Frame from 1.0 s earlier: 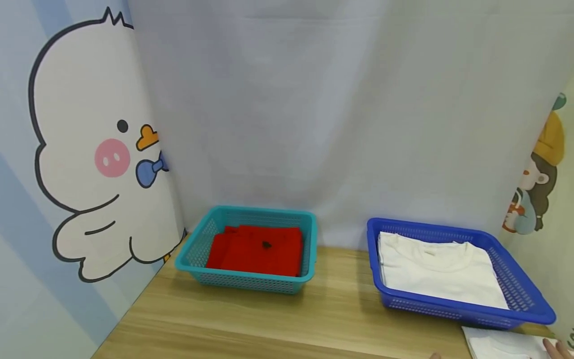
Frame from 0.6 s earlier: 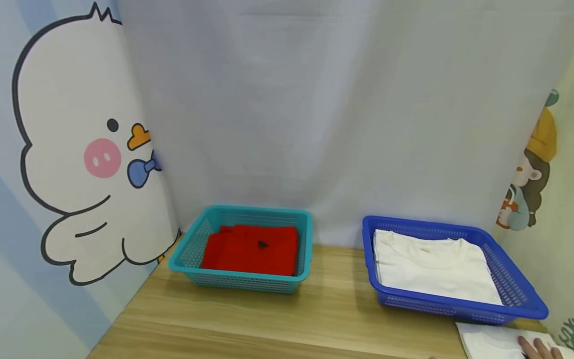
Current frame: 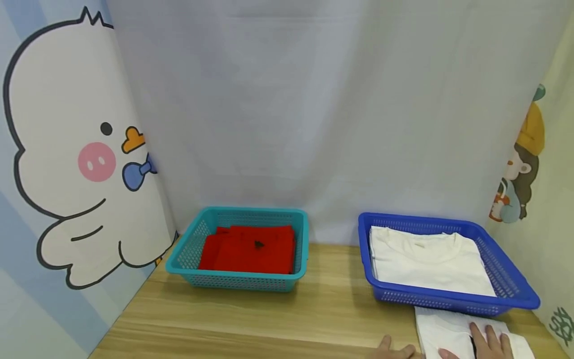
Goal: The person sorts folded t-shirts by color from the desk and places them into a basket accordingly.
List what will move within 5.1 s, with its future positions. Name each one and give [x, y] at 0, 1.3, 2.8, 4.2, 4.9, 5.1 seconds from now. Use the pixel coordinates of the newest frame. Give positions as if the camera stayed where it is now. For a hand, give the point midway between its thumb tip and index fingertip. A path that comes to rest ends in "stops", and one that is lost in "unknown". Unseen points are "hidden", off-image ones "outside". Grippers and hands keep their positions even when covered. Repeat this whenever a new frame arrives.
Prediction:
folded white t-shirt with black label: [471, 344] [351, 345] [334, 339] [341, 345] [344, 343] [349, 340]
left hand: outside outside [292, 324] [306, 321] [310, 322] [313, 317]
right hand: [442, 332] [329, 313] [343, 309] [351, 319] [359, 325] [366, 324]

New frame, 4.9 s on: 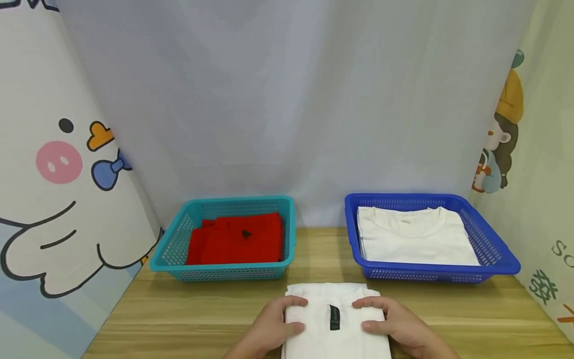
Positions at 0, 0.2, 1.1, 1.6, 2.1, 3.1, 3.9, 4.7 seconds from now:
folded white t-shirt with black label: [335, 325] [340, 322] [354, 309] [381, 265] [402, 231] [409, 224] [406, 229] [404, 235]
left hand: [302, 307] [304, 303] [310, 279] [335, 240] [359, 211] [369, 207] [368, 214] unknown
right hand: [350, 306] [357, 304] [374, 283] [393, 241] [409, 211] [415, 206] [409, 212] unknown

